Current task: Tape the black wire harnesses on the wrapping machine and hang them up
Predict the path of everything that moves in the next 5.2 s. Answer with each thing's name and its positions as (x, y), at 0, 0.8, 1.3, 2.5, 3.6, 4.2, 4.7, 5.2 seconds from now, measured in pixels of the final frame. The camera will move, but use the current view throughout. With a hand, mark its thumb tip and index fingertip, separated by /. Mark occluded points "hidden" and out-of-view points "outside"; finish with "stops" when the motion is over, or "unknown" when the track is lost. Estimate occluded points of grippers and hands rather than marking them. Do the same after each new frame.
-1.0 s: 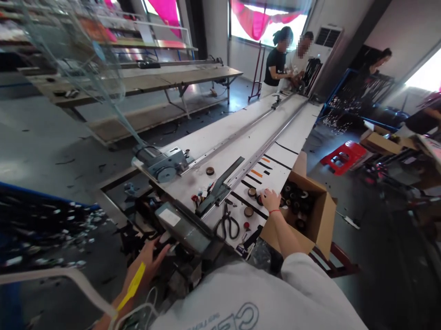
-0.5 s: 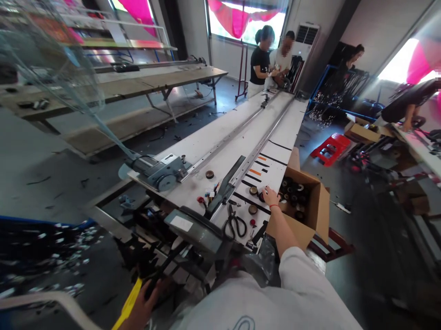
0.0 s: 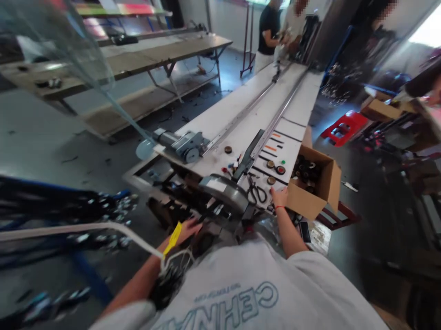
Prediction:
black wire harness: (205, 220) (208, 215) (208, 217) (206, 224) (208, 214) (210, 214) (205, 222) (198, 233)
left hand: (206, 227)/(201, 233) (204, 218)/(198, 234) (204, 223)/(201, 234) (202, 232)/(202, 239) (208, 219)/(208, 226) (209, 219)/(206, 224) (208, 231)/(206, 235) (191, 247)/(194, 248)

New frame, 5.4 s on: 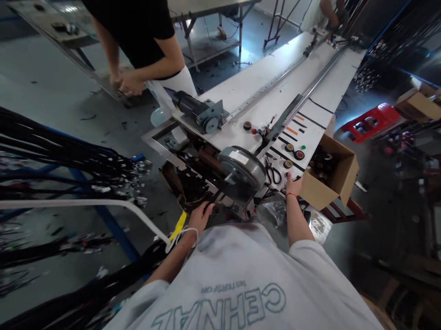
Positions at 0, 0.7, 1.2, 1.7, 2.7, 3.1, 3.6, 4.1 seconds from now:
black wire harness: (216, 198) (224, 193) (212, 200) (222, 188) (216, 198) (225, 191) (225, 180) (239, 179)
left hand: (213, 204)/(214, 205) (223, 199)/(220, 202) (205, 213)/(205, 218) (224, 195)/(222, 198) (213, 209)/(211, 214) (223, 194)/(222, 200) (225, 181)/(228, 187) (242, 181)/(237, 184)

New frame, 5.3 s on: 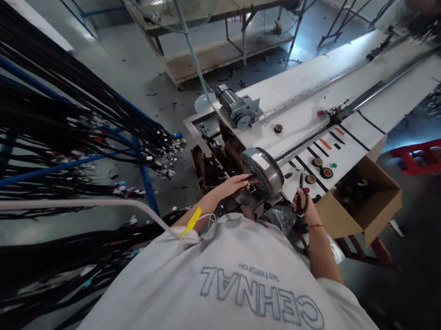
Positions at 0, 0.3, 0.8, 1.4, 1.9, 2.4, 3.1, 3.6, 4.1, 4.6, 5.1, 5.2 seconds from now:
black wire harness: (252, 182) (252, 179) (252, 195) (247, 184) (238, 191) (236, 187) (243, 179) (245, 181) (234, 197) (233, 194) (239, 189) (236, 189)
left hand: (248, 180)/(254, 180) (253, 173)/(255, 178) (258, 203)/(254, 205) (255, 177)/(248, 189) (242, 192)/(238, 194) (237, 195)/(231, 198) (244, 176)/(240, 183) (244, 189)/(244, 188) (236, 202)/(234, 206) (231, 198)/(229, 203) (239, 191)/(237, 191) (236, 193)/(233, 194)

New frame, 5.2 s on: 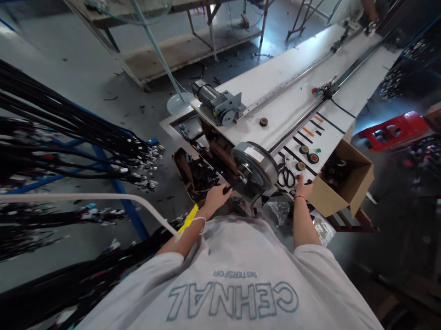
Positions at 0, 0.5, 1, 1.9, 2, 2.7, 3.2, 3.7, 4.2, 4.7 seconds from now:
black wire harness: (231, 187) (224, 198) (229, 191) (224, 193) (224, 194) (234, 186) (222, 191) (231, 189) (232, 189) (219, 198)
left hand: (231, 191)/(228, 193) (214, 214)/(212, 217) (226, 197)/(225, 202) (216, 207)/(215, 207) (216, 207)/(214, 207) (236, 189)/(234, 193) (216, 204)/(213, 205) (225, 193)/(222, 200) (231, 194)/(228, 196) (206, 213)/(202, 214)

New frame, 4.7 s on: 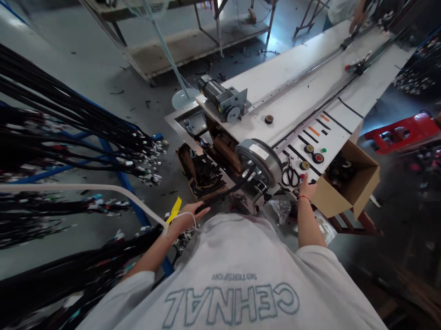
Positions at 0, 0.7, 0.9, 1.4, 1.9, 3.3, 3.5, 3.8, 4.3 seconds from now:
black scissors: (290, 173) (290, 173) (290, 173) (290, 173) (290, 173) (290, 173) (290, 173) (287, 173) (264, 196)
black wire harness: (222, 194) (225, 193) (227, 192) (236, 186) (230, 186) (240, 180) (241, 183) (245, 170) (238, 167)
left hand: (208, 208)/(205, 210) (215, 205)/(215, 209) (222, 201)/(222, 202) (237, 186)/(236, 188) (231, 192)/(231, 190) (243, 173)/(244, 180) (251, 173)/(246, 178) (242, 169)/(237, 170) (235, 164)/(234, 161)
right hand: (306, 173)/(311, 182) (304, 174)/(312, 182) (304, 174)/(311, 182) (304, 175)/(312, 182) (305, 174)/(311, 182) (248, 131)/(251, 145) (277, 157)/(271, 164) (283, 185)/(288, 180) (260, 184)/(252, 204)

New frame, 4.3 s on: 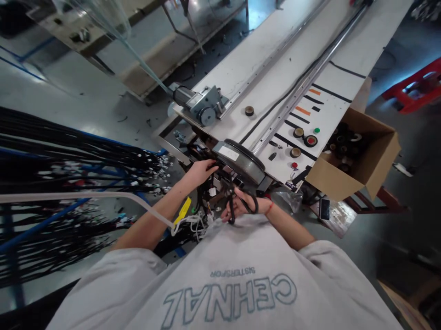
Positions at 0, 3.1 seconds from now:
black scissors: (240, 199) (268, 177)
left hand: (217, 167)/(218, 164) (215, 207)/(217, 223)
right hand: (231, 188)/(231, 208) (224, 179)/(234, 189)

